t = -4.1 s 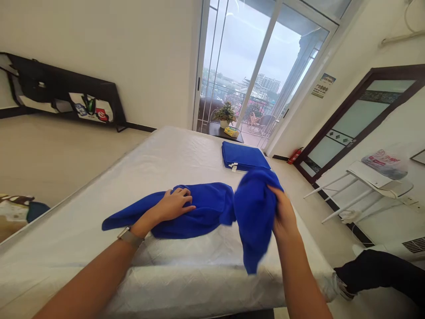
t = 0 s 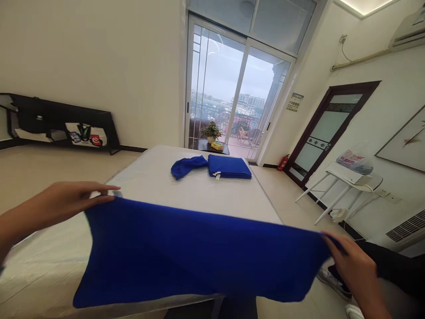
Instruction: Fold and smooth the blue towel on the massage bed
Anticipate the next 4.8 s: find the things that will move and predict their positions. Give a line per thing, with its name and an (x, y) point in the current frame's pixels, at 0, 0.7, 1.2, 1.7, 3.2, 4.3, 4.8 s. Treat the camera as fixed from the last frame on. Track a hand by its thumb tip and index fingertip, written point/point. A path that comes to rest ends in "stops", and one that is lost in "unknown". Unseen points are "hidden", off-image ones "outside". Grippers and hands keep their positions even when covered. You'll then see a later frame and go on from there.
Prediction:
blue towel: (203, 253) (195, 188) (190, 208) (191, 211) stops
left hand: (119, 192)/(121, 190) (114, 197)/(114, 195) (109, 230)/(110, 230) (114, 220)/(118, 217) (154, 187)/(150, 181) (152, 188)/(149, 181) (175, 185)/(172, 178)
right hand: (318, 233)/(312, 226) (272, 207)/(270, 205) (264, 227)/(261, 226) (262, 223)/(258, 222) (244, 194)/(248, 190) (244, 194)/(248, 190) unknown

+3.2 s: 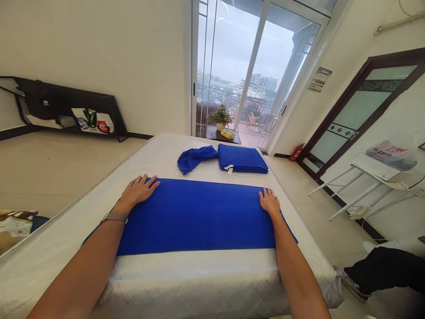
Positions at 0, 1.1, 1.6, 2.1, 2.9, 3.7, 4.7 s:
left hand: (159, 183)/(155, 176) (157, 184)/(153, 176) (182, 181)/(178, 173) (185, 188)/(185, 179) (154, 185)/(153, 176) stops

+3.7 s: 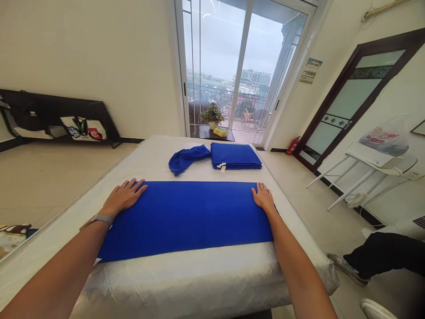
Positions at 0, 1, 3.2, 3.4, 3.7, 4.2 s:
left hand: (144, 189)/(144, 180) (145, 187)/(144, 179) (126, 217)/(126, 202) (127, 217)/(126, 203) (118, 217)/(121, 204) (211, 226)/(212, 207)
right hand: (253, 188)/(258, 183) (235, 194)/(242, 187) (232, 214)/(239, 202) (264, 215)/(269, 205) stops

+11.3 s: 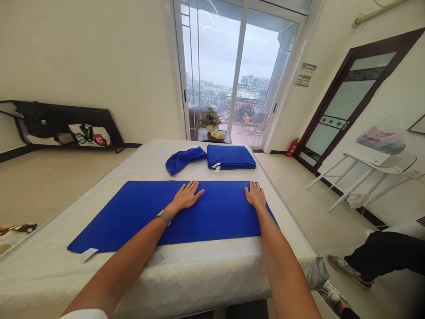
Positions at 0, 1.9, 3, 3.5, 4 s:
left hand: (203, 190)/(198, 182) (141, 185)/(139, 179) (146, 186)/(140, 179) stops

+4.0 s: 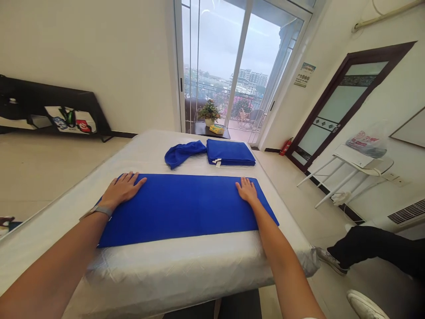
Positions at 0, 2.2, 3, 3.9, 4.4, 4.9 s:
left hand: (145, 180)/(138, 172) (129, 201)/(120, 189) (199, 222)/(192, 203) (124, 220)/(106, 206) (122, 222)/(107, 206) (130, 212)/(118, 200)
right hand: (236, 183)/(241, 178) (241, 203)/(249, 195) (257, 205)/(263, 197) (233, 203)/(239, 194) (224, 210)/(231, 199) (256, 211)/(263, 202)

